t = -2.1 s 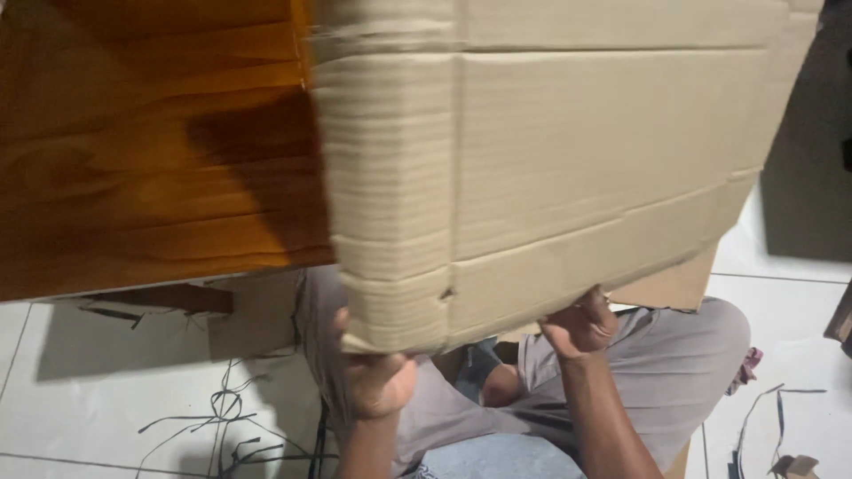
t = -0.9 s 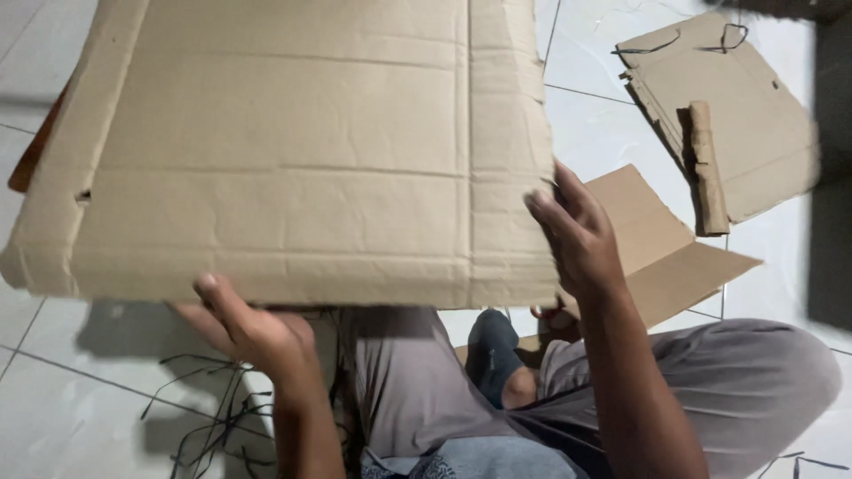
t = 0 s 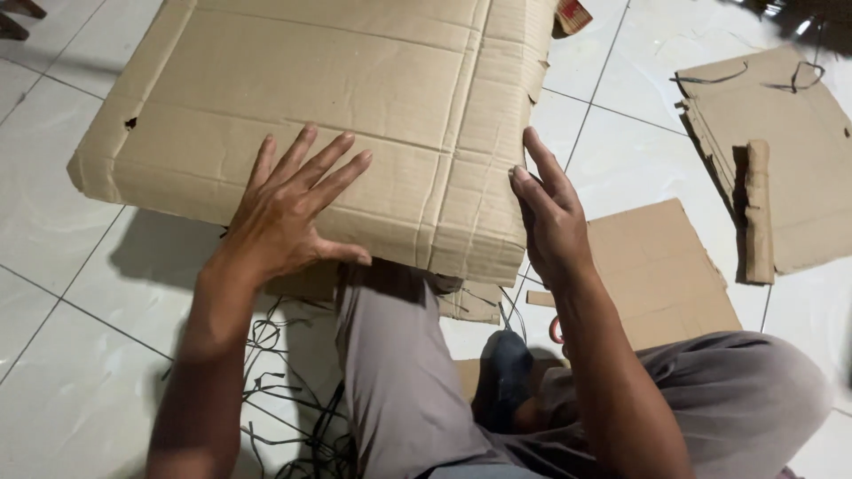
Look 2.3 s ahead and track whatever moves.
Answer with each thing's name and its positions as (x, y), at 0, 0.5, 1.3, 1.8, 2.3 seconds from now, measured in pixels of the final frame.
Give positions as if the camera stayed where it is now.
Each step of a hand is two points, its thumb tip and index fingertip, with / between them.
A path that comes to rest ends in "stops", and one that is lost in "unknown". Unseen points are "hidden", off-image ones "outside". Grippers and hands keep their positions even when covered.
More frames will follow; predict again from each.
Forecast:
large creased cardboard sheet: (326, 93) (337, 97) (403, 112) (410, 76) (261, 127)
left hand: (368, 265)/(367, 156) (377, 243)/(378, 168) (185, 86)/(164, 115) (165, 79)/(144, 77) (310, 349)/(302, 334)
right hand: (520, 178)/(526, 136) (485, 84)/(517, 74) (563, 29)/(560, 56) outside/(556, 5) (414, 308)/(350, 202)

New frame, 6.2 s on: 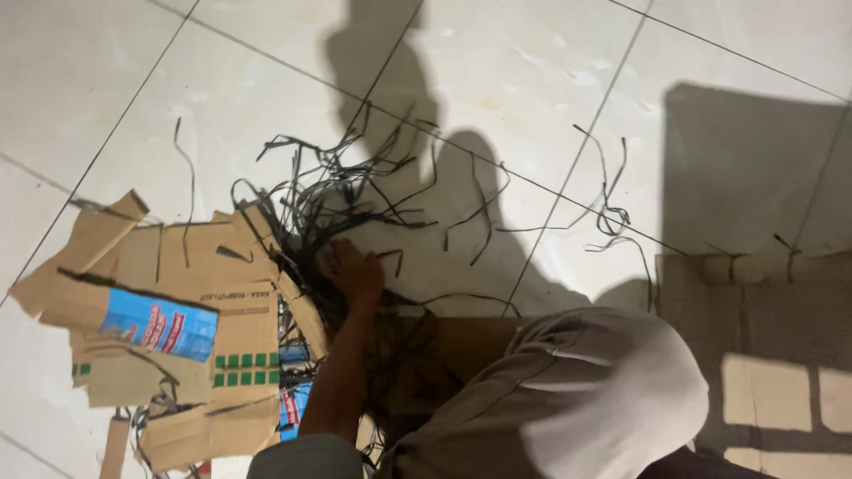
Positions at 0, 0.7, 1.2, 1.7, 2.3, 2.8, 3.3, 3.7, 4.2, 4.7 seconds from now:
pile of black plastic straps: (319, 213) (345, 178) (345, 178) (382, 146) (807, 207) stops
small knotted black strap: (610, 216) (610, 216) (551, 130) hidden hidden hidden hidden hidden hidden hidden
left hand: (375, 249)/(347, 235) (611, 250)/(645, 235) (574, 180)/(579, 154) (434, 209)/(426, 185) outside outside outside outside outside outside

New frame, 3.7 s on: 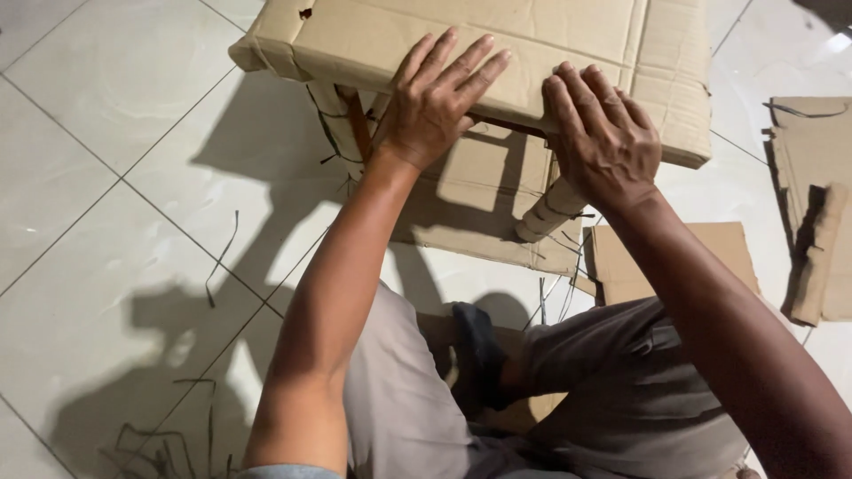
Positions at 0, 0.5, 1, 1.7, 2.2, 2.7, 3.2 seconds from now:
large creased cardboard sheet: (499, 33) (492, 27) (504, 19) (490, 63) stops
left hand: (458, 86)/(506, 50) (496, 134)/(517, 72) (506, 131)/(508, 61) (695, 271)/(738, 209) (734, 317)/(752, 298) (674, 352)/(691, 347) (627, 358)/(641, 354)
right hand: (549, 109)/(551, 75) (552, 116)/(556, 93) (540, 120)/(552, 85) (672, 251)/(686, 225) (717, 343)/(724, 316) (657, 371)/(672, 363) (617, 372)/(629, 366)

